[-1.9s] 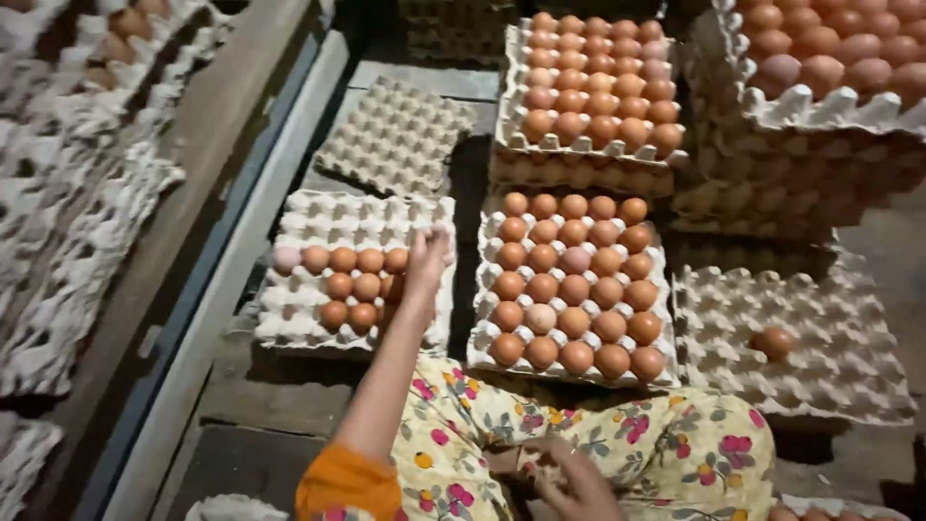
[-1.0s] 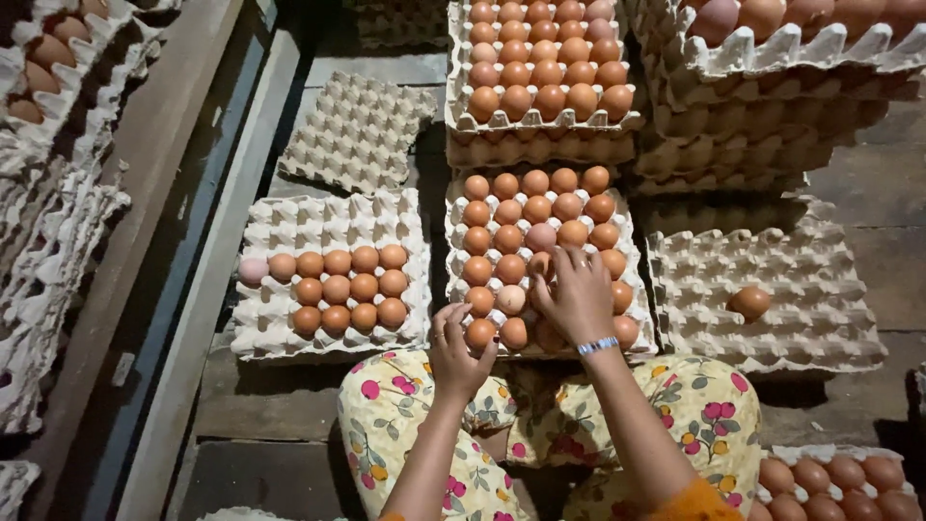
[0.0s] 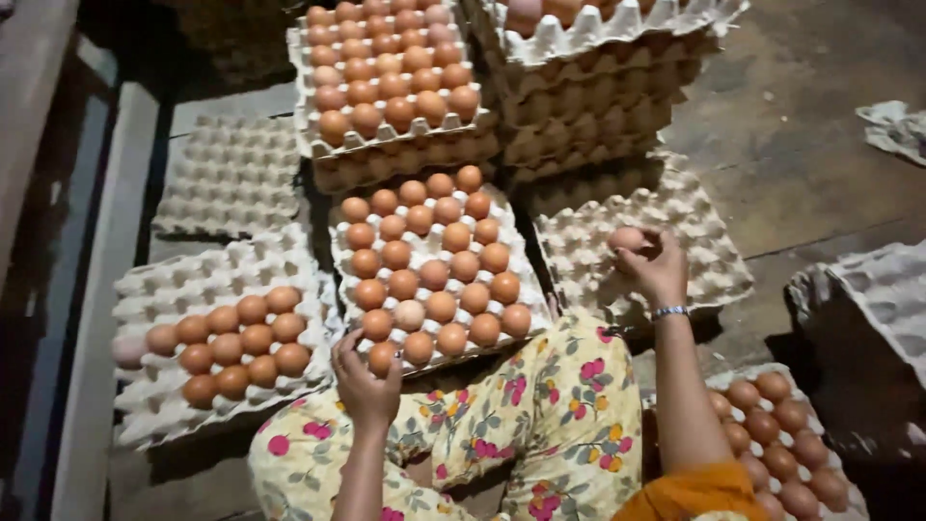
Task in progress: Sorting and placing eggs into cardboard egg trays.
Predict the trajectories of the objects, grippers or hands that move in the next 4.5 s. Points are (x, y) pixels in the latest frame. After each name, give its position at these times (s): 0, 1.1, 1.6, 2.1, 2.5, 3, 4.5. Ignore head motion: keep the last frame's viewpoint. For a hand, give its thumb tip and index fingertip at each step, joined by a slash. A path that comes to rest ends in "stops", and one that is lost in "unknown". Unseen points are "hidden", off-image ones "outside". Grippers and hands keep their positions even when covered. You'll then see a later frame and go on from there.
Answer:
brown egg: (464, 265) (465, 269) (460, 268) (565, 300) (641, 290) (641, 293) (635, 306)
brown egg: (447, 210) (447, 210) (447, 210) (447, 210) (447, 210) (447, 210) (442, 278)
right hand: (621, 256)/(639, 232) (465, 283)/(476, 254) (464, 286)/(473, 249) (575, 313)/(573, 277) (636, 303)/(652, 284) (631, 311)/(652, 285) (429, 284)/(432, 262)

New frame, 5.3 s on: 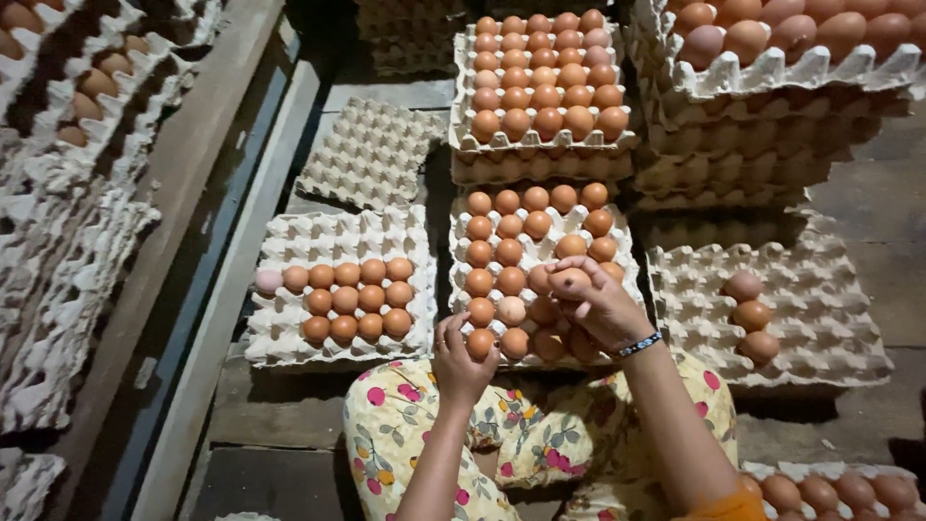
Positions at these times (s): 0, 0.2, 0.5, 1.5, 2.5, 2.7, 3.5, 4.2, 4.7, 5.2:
brown egg: (570, 282) (627, 274) (709, 276) stops
light brown egg: (543, 310) (543, 310) (543, 310) (538, 308) (549, 304) (581, 313) hidden hidden hidden hidden
light brown egg: (570, 247) (570, 247) (570, 247) (570, 247) (570, 247) (570, 247) (647, 281) (713, 309) stops
right hand: (563, 283)/(563, 261) (633, 274)/(622, 247) (707, 287)/(716, 261) (531, 305)/(540, 287) (553, 319)/(550, 284) (575, 324)/(574, 291) (564, 244)/(565, 234) (699, 316)/(734, 292) (705, 325)/(714, 308) (711, 304)/(724, 297)

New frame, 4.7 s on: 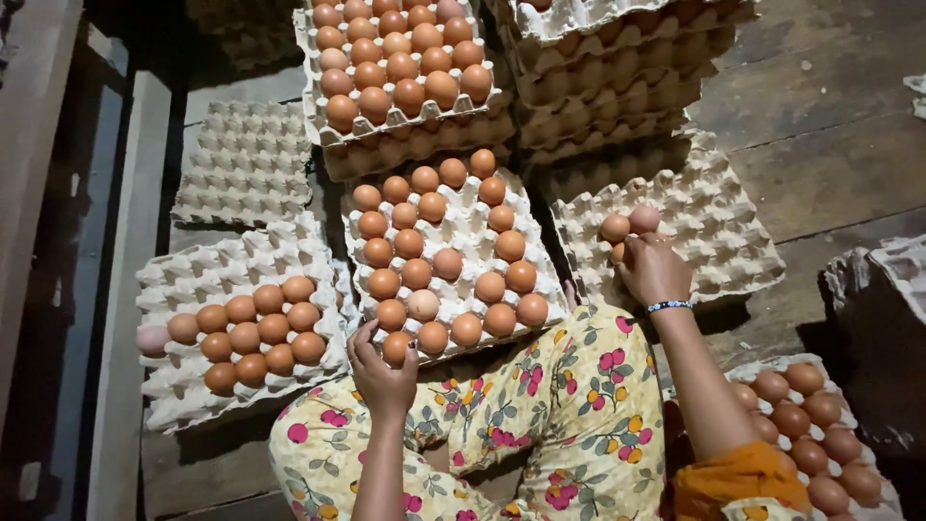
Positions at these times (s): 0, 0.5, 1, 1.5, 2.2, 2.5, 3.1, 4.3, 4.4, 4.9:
brown egg: (666, 276) (666, 276) (666, 276) (666, 276) (666, 276) (666, 276) (662, 270) (195, 469) (188, 456) (199, 338)
light brown egg: hidden hidden (646, 271) (635, 278) (636, 284) (705, 281) (688, 285) (278, 375) (279, 371) (308, 372)
left hand: (414, 346)/(377, 322) (413, 346)/(376, 322) (417, 344)/(378, 320) (416, 345)/(379, 320) (417, 347)/(379, 322) (417, 347)/(379, 323) (415, 347)/(377, 324) (197, 487)/(205, 446) (195, 468)/(191, 439) (231, 337)/(199, 325)
right hand: (621, 269)/(628, 249) (623, 248)/(634, 237) (629, 286)/(663, 264) (632, 291)/(641, 260) (635, 299)/(629, 266) (699, 281)/(715, 260) (655, 281)/(678, 261) (295, 383)/(277, 358) (290, 384)/(278, 350) (318, 381)/(309, 352)

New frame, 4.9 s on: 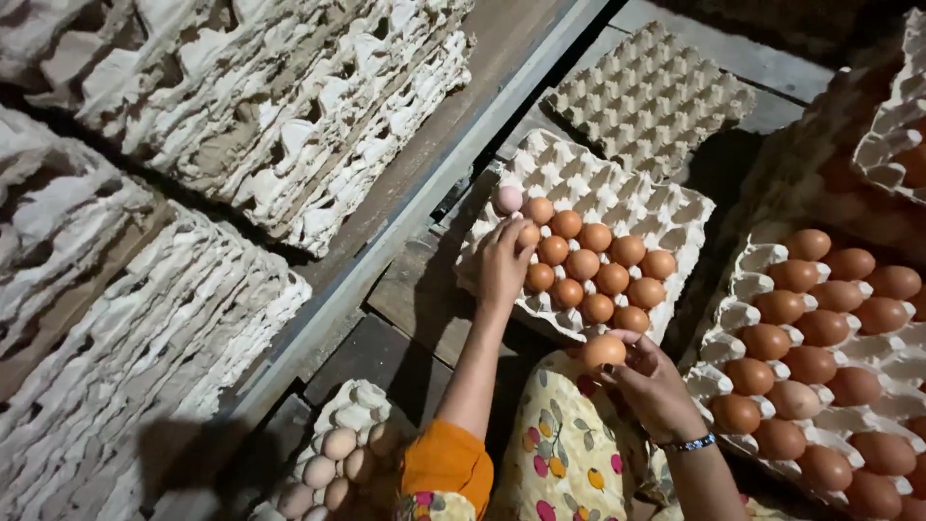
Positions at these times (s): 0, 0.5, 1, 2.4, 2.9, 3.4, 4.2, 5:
brown egg: (527, 234) (518, 254) stops
light brown egg: (603, 352) (552, 318) (502, 285) stops
brown egg: (825, 466) (825, 466) (825, 466) outside (686, 474) (531, 363) (510, 293) (487, 238)
left hand: (538, 250)/(531, 222) (473, 288)/(464, 264) (533, 331)/(526, 332) outside/(858, 498) (662, 450)/(696, 444) (518, 357)/(528, 345) (497, 296)/(505, 279) (491, 244)/(485, 229)
right hand: (606, 368)/(609, 332) (499, 287)/(510, 270) (565, 373)/(574, 346) outside outside/(800, 512) outside/(714, 488) outside/(716, 517) (746, 516)/(702, 496)

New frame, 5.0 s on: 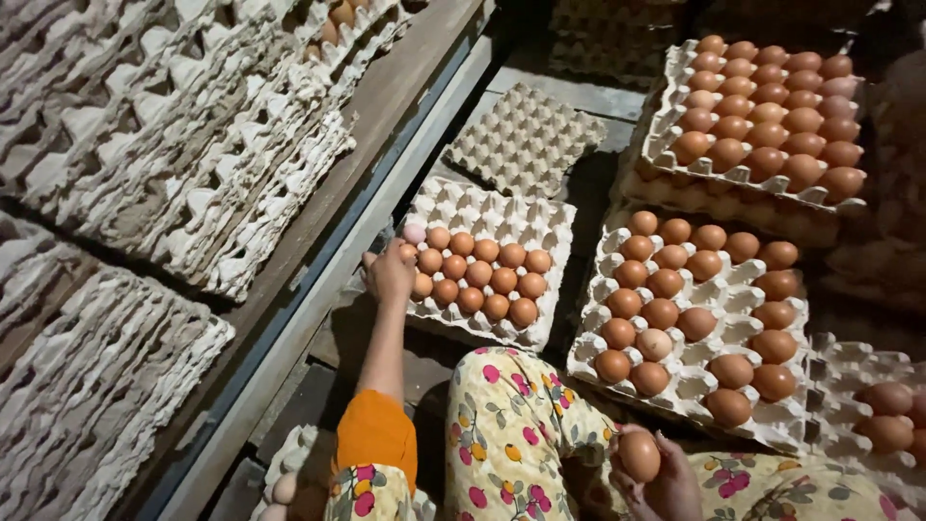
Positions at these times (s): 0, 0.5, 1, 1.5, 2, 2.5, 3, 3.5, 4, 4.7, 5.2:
brown egg: (638, 454) (654, 398) (536, 351) (394, 277) (392, 280) (391, 273) (401, 273) stops
brown egg: (728, 407) (728, 407) (728, 407) (728, 407) (726, 405) (746, 417) (759, 468) (757, 485) (750, 494) (731, 495) (759, 520)
brown egg: (705, 265) (705, 265) (705, 265) (705, 265) (705, 265) (705, 265) (705, 265) (705, 265) (701, 249) (724, 302) (746, 352)
brown egg: (709, 237) (709, 237) (709, 237) (709, 237) (709, 237) (709, 237) (709, 237) (709, 237) (709, 237) (688, 231) (800, 369)
left hand: (410, 258)/(404, 246) (577, 362)/(585, 321) (527, 346)/(533, 325) (402, 283)/(388, 264) (398, 293)/(388, 266) (391, 282)/(387, 259) (587, 370)/(586, 330) (682, 294)/(675, 262) (695, 266)/(704, 235) (695, 231)/(684, 227) (764, 388)/(802, 354)
right hand: (659, 435)/(623, 430) (674, 380)/(635, 394) (613, 416)/(596, 408) (728, 432)/(748, 403) (711, 413)/(745, 394) (760, 435)/(764, 416) (777, 442)/(761, 446) (775, 469)/(752, 456) (753, 477)/(734, 468) (732, 471)/(711, 466) (763, 476)/(731, 466)

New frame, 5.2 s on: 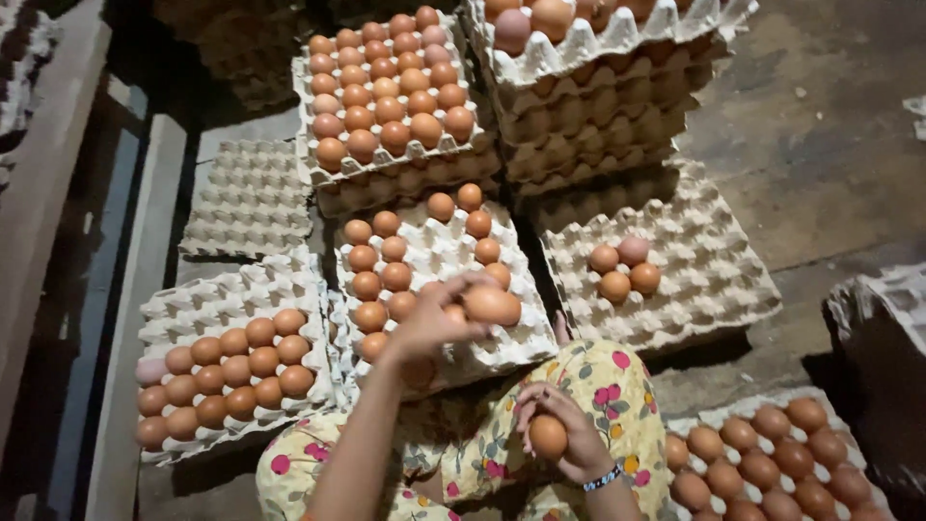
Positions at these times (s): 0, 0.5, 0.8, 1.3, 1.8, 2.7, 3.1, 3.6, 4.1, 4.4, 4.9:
brown egg: (547, 436) (595, 472) (653, 356) hidden hidden hidden hidden (615, 347) (419, 430) (238, 369) (250, 308)
brown egg: (454, 314) (539, 409) (518, 397) (540, 403) (564, 383) (627, 307) (617, 304) (623, 309) stops
brown egg: (492, 305) (580, 430) (663, 313) (652, 296) stops
left hand: (482, 336)/(493, 288) (555, 443)/(600, 411) (519, 364)/(529, 372) (518, 397)/(543, 369) (564, 404)/(559, 359) (536, 434)/(541, 396) (519, 451)/(524, 414) (521, 452)/(533, 429) (422, 447)/(413, 407) (258, 377)/(229, 359) (257, 305)/(248, 301)
right hand: (543, 392)/(521, 398) (594, 433)/(558, 413) (661, 326)/(674, 309) (644, 311)/(667, 296) (670, 323)/(672, 309) (625, 316)/(638, 297) (615, 313)/(627, 300) (632, 352)/(606, 312) (436, 459)/(420, 406) (451, 370)/(443, 335) (451, 374)/(452, 341)

